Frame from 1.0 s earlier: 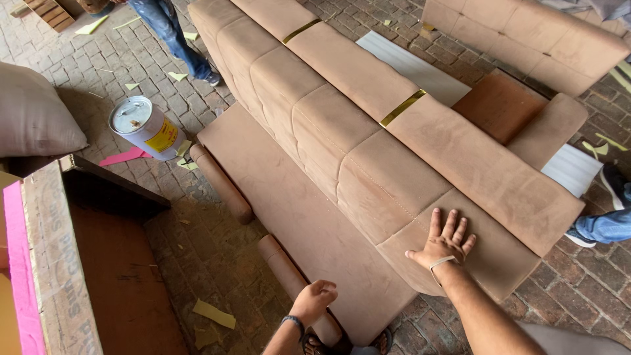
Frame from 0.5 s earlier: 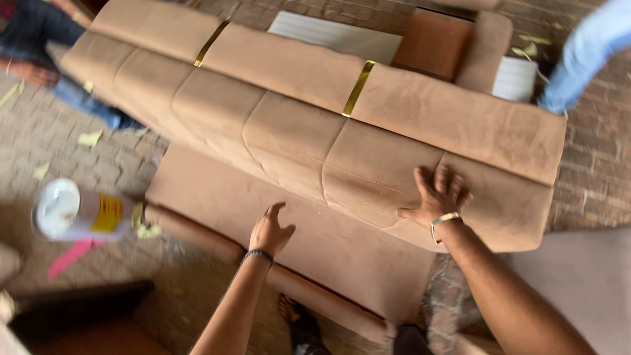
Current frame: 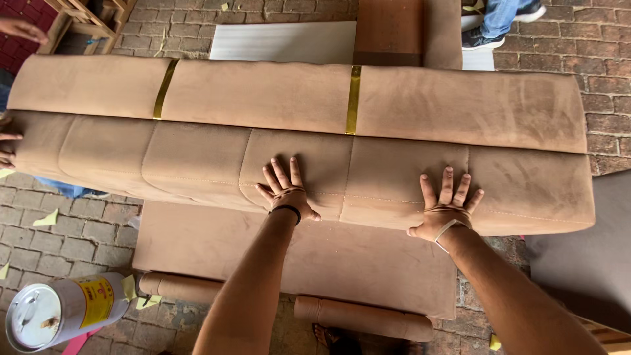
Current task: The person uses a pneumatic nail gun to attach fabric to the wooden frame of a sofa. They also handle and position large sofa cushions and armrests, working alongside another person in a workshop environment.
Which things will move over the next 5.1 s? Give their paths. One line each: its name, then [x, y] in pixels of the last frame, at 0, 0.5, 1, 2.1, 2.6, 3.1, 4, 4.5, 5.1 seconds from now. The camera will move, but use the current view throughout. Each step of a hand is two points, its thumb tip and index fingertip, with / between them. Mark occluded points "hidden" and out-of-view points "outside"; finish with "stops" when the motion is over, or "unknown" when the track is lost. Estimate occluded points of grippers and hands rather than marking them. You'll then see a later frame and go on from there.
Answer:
tan tufted sofa with gold trim: [258, 182] [258, 182] [258, 182] [258, 182] [258, 182] [258, 182] [261, 178] [269, 180] [271, 251]
left hand: [319, 219]/[291, 157] [317, 216]/[289, 156] [314, 215]/[289, 154] [314, 213]/[289, 152] [316, 212]/[291, 152] [312, 212]/[292, 153] [312, 206]/[291, 153] [320, 192]/[301, 131] [296, 290]/[292, 259]
right hand: [408, 234]/[424, 177] [405, 230]/[424, 174] [407, 228]/[423, 171] [412, 225]/[426, 171] [412, 223]/[428, 170] [352, 220]/[388, 163] [342, 203]/[377, 166] [358, 193]/[391, 142] outside/[352, 337]

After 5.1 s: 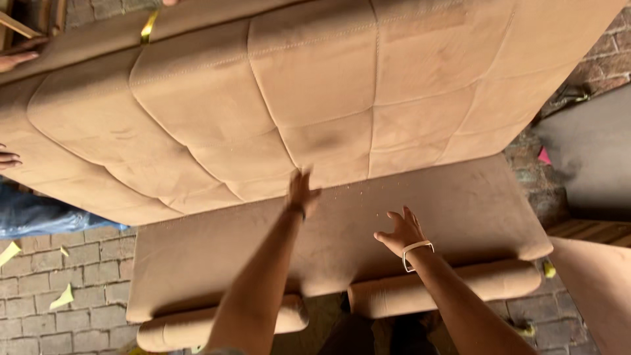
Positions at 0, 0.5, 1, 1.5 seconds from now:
tan tufted sofa with gold trim: [291, 128] [284, 191] [293, 196] [291, 193]
left hand: [325, 187]/[311, 163] outside [290, 322]/[291, 323] [270, 341]/[270, 339]
right hand: [377, 236]/[392, 213] [372, 339]/[383, 328] [333, 331]/[335, 330] [338, 294]/[329, 285]

